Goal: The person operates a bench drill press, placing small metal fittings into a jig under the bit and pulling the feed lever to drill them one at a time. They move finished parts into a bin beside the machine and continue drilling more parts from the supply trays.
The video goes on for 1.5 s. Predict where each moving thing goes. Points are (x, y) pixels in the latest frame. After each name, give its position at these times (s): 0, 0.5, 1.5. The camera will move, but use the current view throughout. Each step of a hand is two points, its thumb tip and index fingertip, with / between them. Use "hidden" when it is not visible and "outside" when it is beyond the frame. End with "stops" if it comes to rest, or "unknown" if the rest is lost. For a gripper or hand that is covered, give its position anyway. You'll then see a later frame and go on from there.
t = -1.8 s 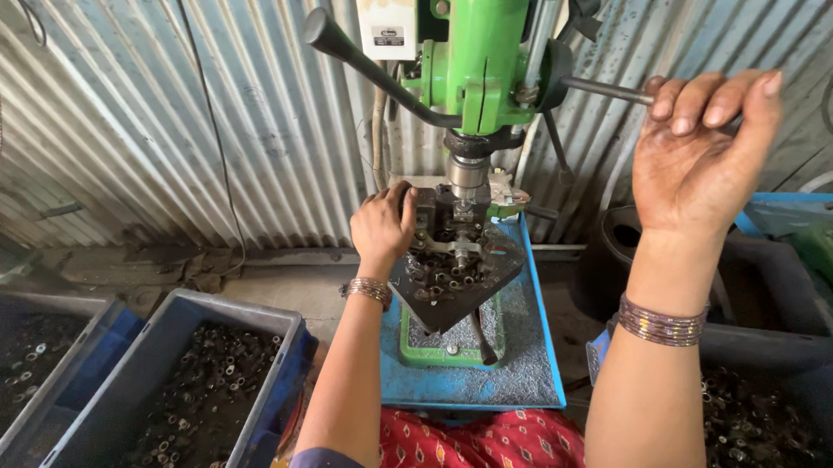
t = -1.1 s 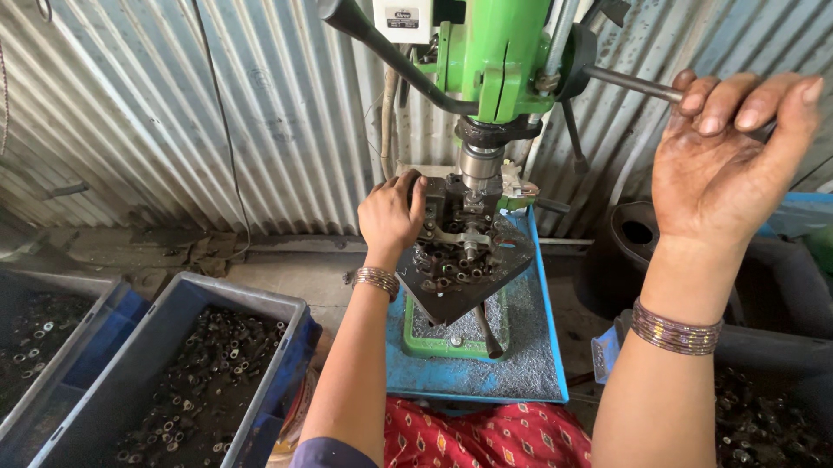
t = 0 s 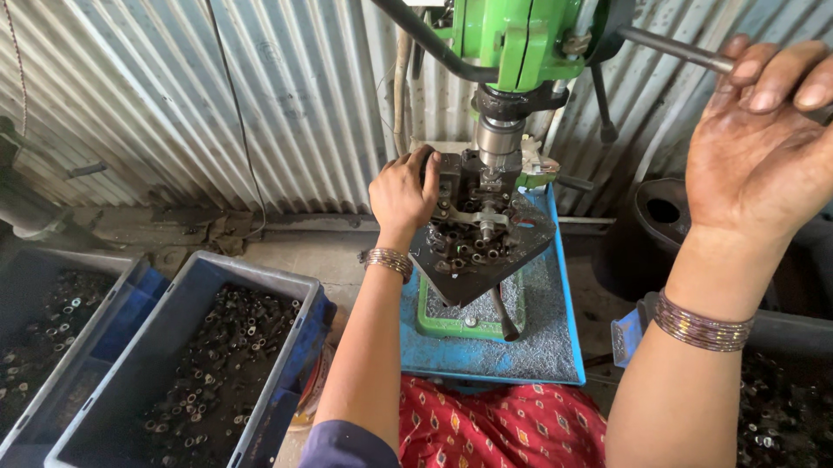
drill press feed lever: (700, 56) (698, 60) (687, 72)
right hand: outside/(768, 141) outside/(761, 148) outside/(762, 165)

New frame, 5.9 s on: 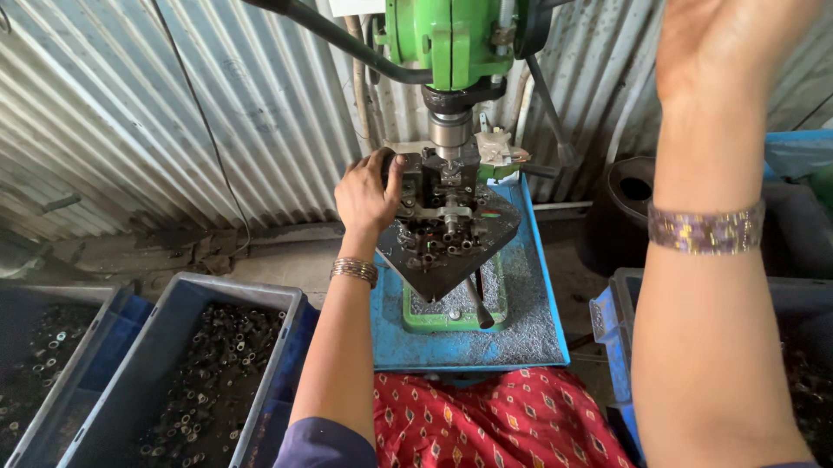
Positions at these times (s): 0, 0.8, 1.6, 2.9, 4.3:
drill press feed lever: hidden (625, 23) (619, 31) (618, 42) (616, 52)

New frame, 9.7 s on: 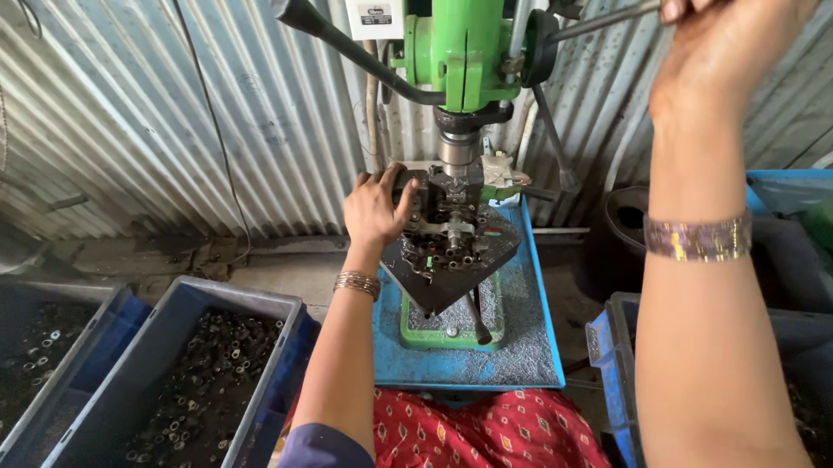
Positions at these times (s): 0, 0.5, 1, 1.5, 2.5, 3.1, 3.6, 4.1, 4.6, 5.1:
drill press feed lever: hidden (623, 59) (621, 64) (619, 69) (619, 75) (619, 78) (619, 82) (618, 85) (616, 88) (614, 92)

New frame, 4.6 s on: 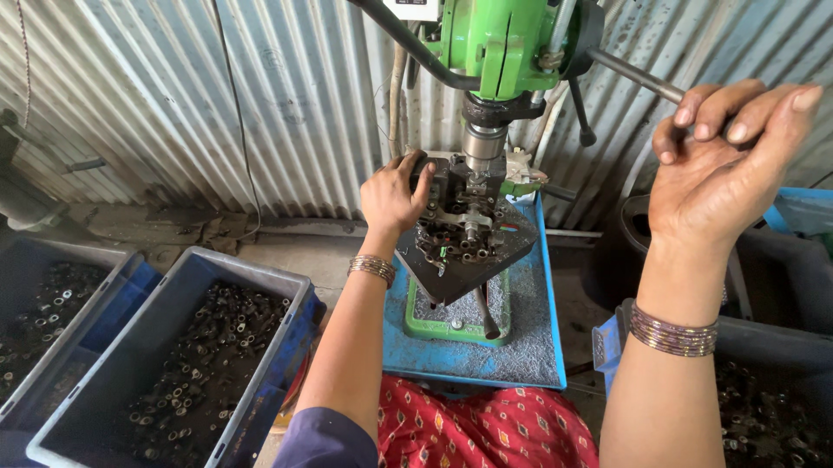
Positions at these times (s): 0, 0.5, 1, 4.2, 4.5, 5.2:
drill press feed lever: (657, 86) (654, 90) (643, 103) (659, 8) (632, 19) (668, 50)
left hand: (431, 166)/(418, 152) (431, 165)/(419, 152) (425, 163)/(407, 152) (404, 170)/(389, 161) (428, 162)/(418, 153) (427, 160)/(417, 151)
right hand: (811, 108)/(734, 159) (800, 116)/(729, 166) (767, 132)/(712, 184) outside/(759, 5) outside/(779, 19) (794, 38)/(747, 108)

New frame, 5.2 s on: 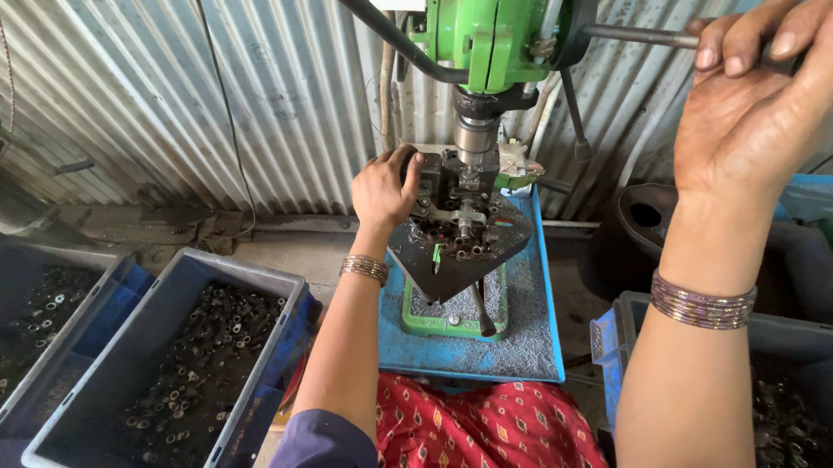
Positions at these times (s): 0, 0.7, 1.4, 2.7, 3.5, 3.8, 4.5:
drill press feed lever: (664, 38) (665, 47) (664, 52) (658, 59) (656, 65) (655, 67) (655, 75)
right hand: (795, 22)/(746, 97) (783, 35)/(733, 111) (777, 48)/(726, 121) (766, 69)/(718, 140) (769, 84)/(717, 151) (775, 86)/(718, 154) (782, 95)/(720, 159)

